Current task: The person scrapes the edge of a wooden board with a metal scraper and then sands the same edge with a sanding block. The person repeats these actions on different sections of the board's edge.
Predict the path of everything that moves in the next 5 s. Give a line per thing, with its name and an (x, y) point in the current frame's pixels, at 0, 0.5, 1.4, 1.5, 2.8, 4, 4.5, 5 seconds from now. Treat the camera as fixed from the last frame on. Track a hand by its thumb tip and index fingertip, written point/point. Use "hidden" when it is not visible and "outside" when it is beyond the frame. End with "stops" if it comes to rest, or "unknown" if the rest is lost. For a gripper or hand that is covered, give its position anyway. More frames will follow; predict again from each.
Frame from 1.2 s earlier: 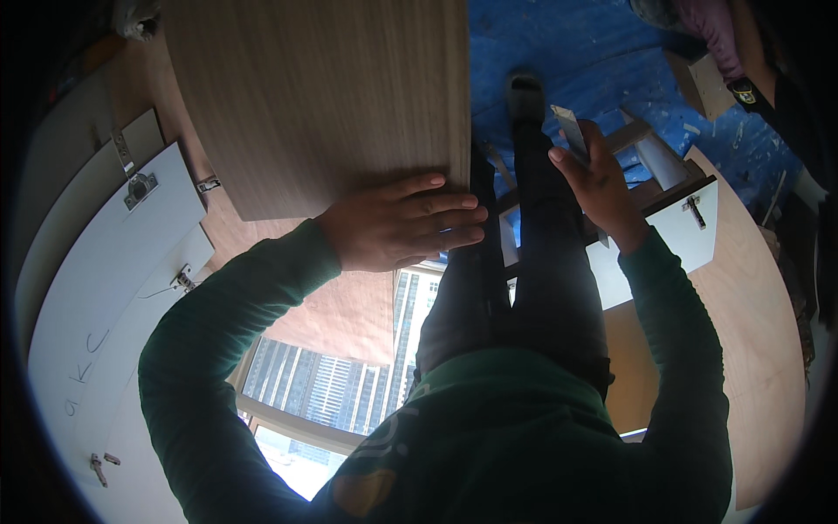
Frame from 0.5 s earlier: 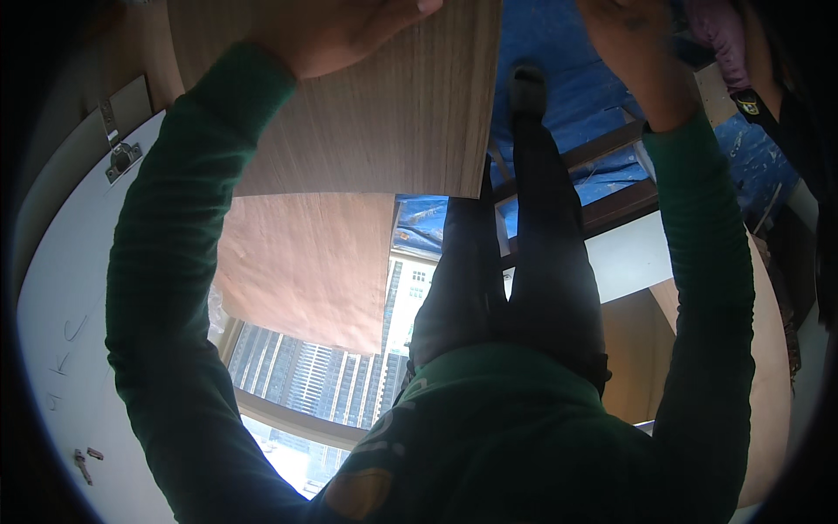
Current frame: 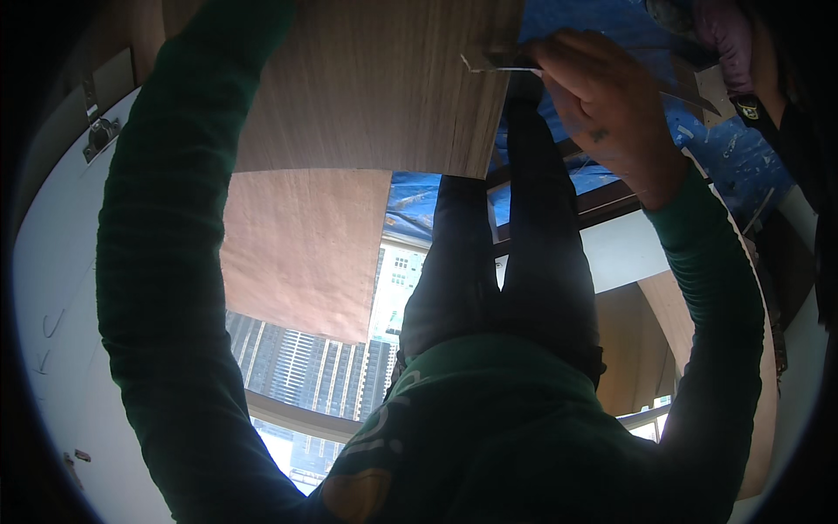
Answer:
flat metal scraper blade: (508, 60) (517, 107) hidden hidden hidden (494, 207) (584, 116) (501, 112)
right hand: (536, 73)/(531, 56) (531, 130)/(529, 114) outside unknown

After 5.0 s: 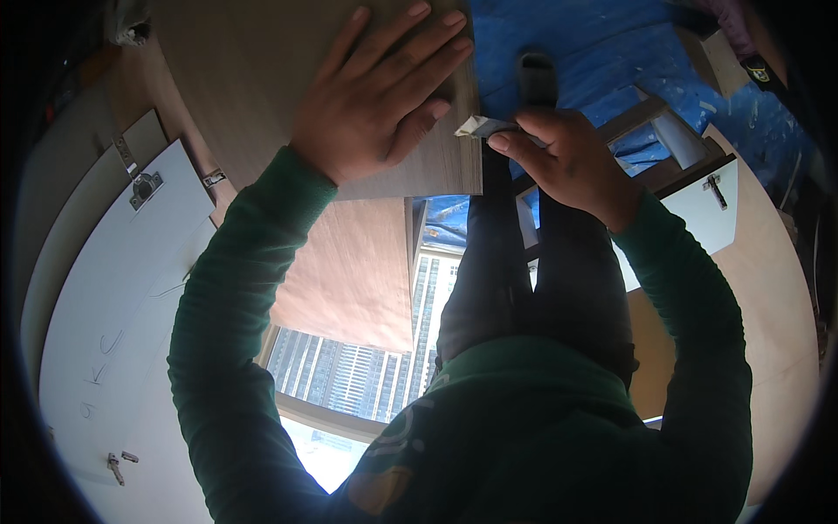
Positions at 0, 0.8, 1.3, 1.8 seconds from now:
flat metal scraper blade: (492, 127) (490, 182) (489, 180) (490, 167)
right hand: (494, 148)/(516, 147) (494, 189)/(524, 183) stops

